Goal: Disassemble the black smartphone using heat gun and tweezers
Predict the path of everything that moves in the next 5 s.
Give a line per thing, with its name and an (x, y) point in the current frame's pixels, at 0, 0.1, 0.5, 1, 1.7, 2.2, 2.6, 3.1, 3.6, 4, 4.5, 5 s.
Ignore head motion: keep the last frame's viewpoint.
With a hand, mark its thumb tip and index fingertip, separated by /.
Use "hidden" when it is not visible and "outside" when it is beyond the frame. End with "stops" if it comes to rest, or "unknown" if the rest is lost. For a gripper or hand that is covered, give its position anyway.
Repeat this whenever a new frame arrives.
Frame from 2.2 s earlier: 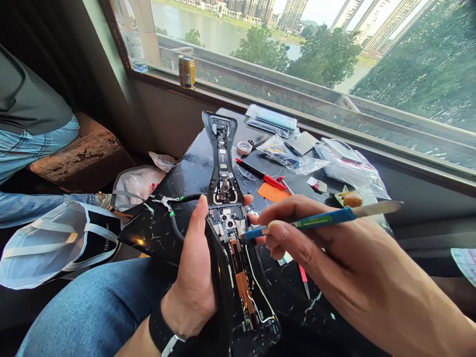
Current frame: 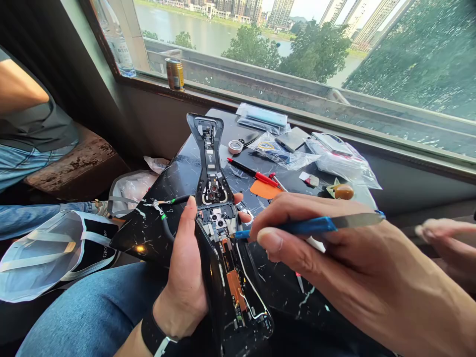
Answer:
blue pry tool with metal blade: (309, 226) (303, 218) (306, 221) (306, 225) (329, 221) (333, 253) (322, 257) (319, 259) (328, 281) (333, 280) (334, 276) (334, 276)
right hand: (259, 227)/(257, 245) (262, 223)/(257, 236) (262, 221)/(255, 239) (259, 224)/(257, 243) (278, 221)/(275, 249) (281, 254)/(282, 269) (273, 258)/(277, 273) (270, 262)/(277, 280) (274, 275)/(269, 288) (279, 274)/(280, 297) (281, 273)/(285, 292) (286, 277)/(288, 295)

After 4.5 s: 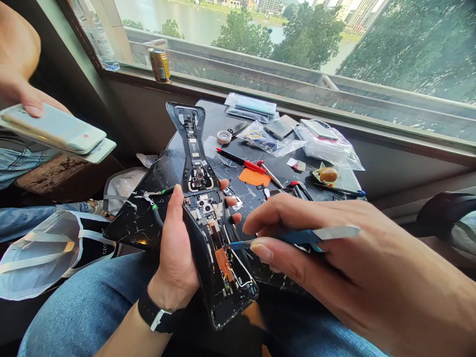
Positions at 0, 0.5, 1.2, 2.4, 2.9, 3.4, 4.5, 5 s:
blue pry tool with metal blade: (296, 237) (296, 238) (300, 244) (296, 239) (289, 236) (282, 233) (290, 241) (304, 244)
right hand: (252, 240)/(256, 256) (257, 244)/(258, 258) (260, 245)/(256, 262) (262, 241)/(250, 253) unknown

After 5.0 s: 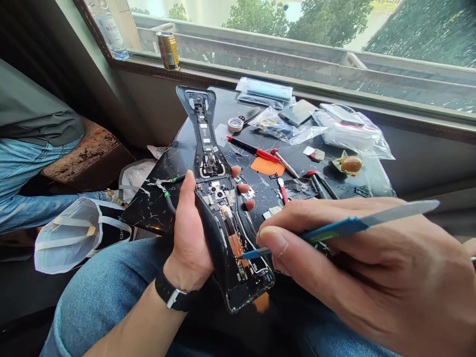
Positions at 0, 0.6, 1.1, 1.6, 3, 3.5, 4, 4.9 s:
blue pry tool with metal blade: (333, 230) (328, 225) (358, 246) (332, 230) (334, 247) (334, 242) (334, 244) (326, 234)
left hand: (192, 172)/(236, 171) (191, 172)/(234, 170) (185, 172)/(225, 165) (189, 171)/(229, 167) stops
right hand: (270, 223)/(294, 272) (269, 219)/(281, 260) (270, 239)/(271, 264) (271, 240)/(265, 252) (280, 245)/(276, 253) (285, 246)/(280, 258) (281, 247)/(278, 256) (286, 237)/(273, 250)

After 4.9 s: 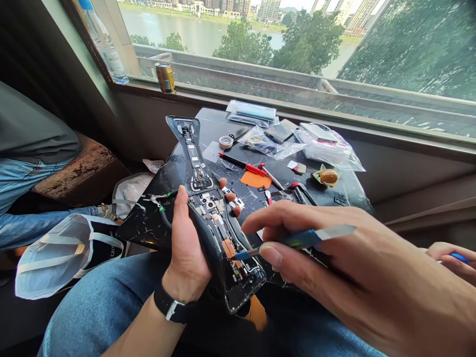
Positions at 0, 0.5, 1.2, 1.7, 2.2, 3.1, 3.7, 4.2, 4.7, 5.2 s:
opened black smartphone: (210, 209) (210, 209) (212, 210) (210, 212) (208, 210) (134, 196) (183, 205) (207, 207) stops
blue pry tool with metal blade: (295, 241) (294, 240) (339, 216) (259, 198) stops
long metal tweezers: hidden hidden hidden hidden hidden (211, 209) (269, 202) (285, 202) (320, 212) (302, 234)
left hand: (185, 186)/(222, 183) (185, 186)/(222, 182) (186, 186)/(222, 182) (186, 192)/(220, 183) (188, 188)/(219, 185) (100, 170)/(154, 158) (159, 183)/(198, 175) (187, 186)/(220, 181) stops
right hand: (260, 244)/(251, 256) (259, 242)/(250, 254) (287, 214)/(283, 230) (270, 209)/(294, 221) (290, 189)/(294, 190) (218, 224)/(221, 219) (268, 200)/(277, 207) (268, 207)/(266, 221) (263, 221)/(254, 222) (254, 245)/(241, 235)

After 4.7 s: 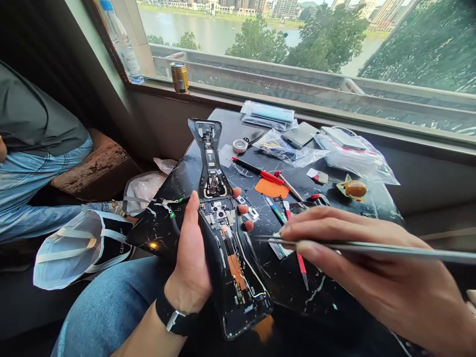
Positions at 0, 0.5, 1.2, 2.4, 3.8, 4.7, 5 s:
long metal tweezers: (368, 248) (343, 272) (345, 275) (396, 242) (364, 293) (358, 296) (358, 295)
right hand: (289, 246)/(278, 246) (278, 274)/(263, 262) (276, 276)/(262, 267) (306, 231)/(298, 227) (286, 304)/(271, 286) (284, 305)/(263, 293) (279, 302)/(264, 289)

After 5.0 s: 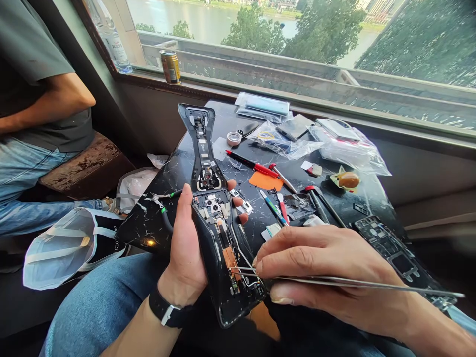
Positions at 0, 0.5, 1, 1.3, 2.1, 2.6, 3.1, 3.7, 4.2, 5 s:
long metal tweezers: (348, 283) (350, 288) (350, 286) (353, 284) (391, 249) (322, 215) (372, 227) (324, 229) (309, 218) (321, 198)
right hand: (269, 293)/(255, 281) (274, 294)/(253, 281) (273, 297)/(255, 285) (273, 296)/(258, 282) (291, 242)/(284, 236) (283, 210)/(276, 211) (290, 220)/(283, 216) (260, 227)/(252, 220) (254, 219)/(249, 217) (281, 196)/(276, 200)

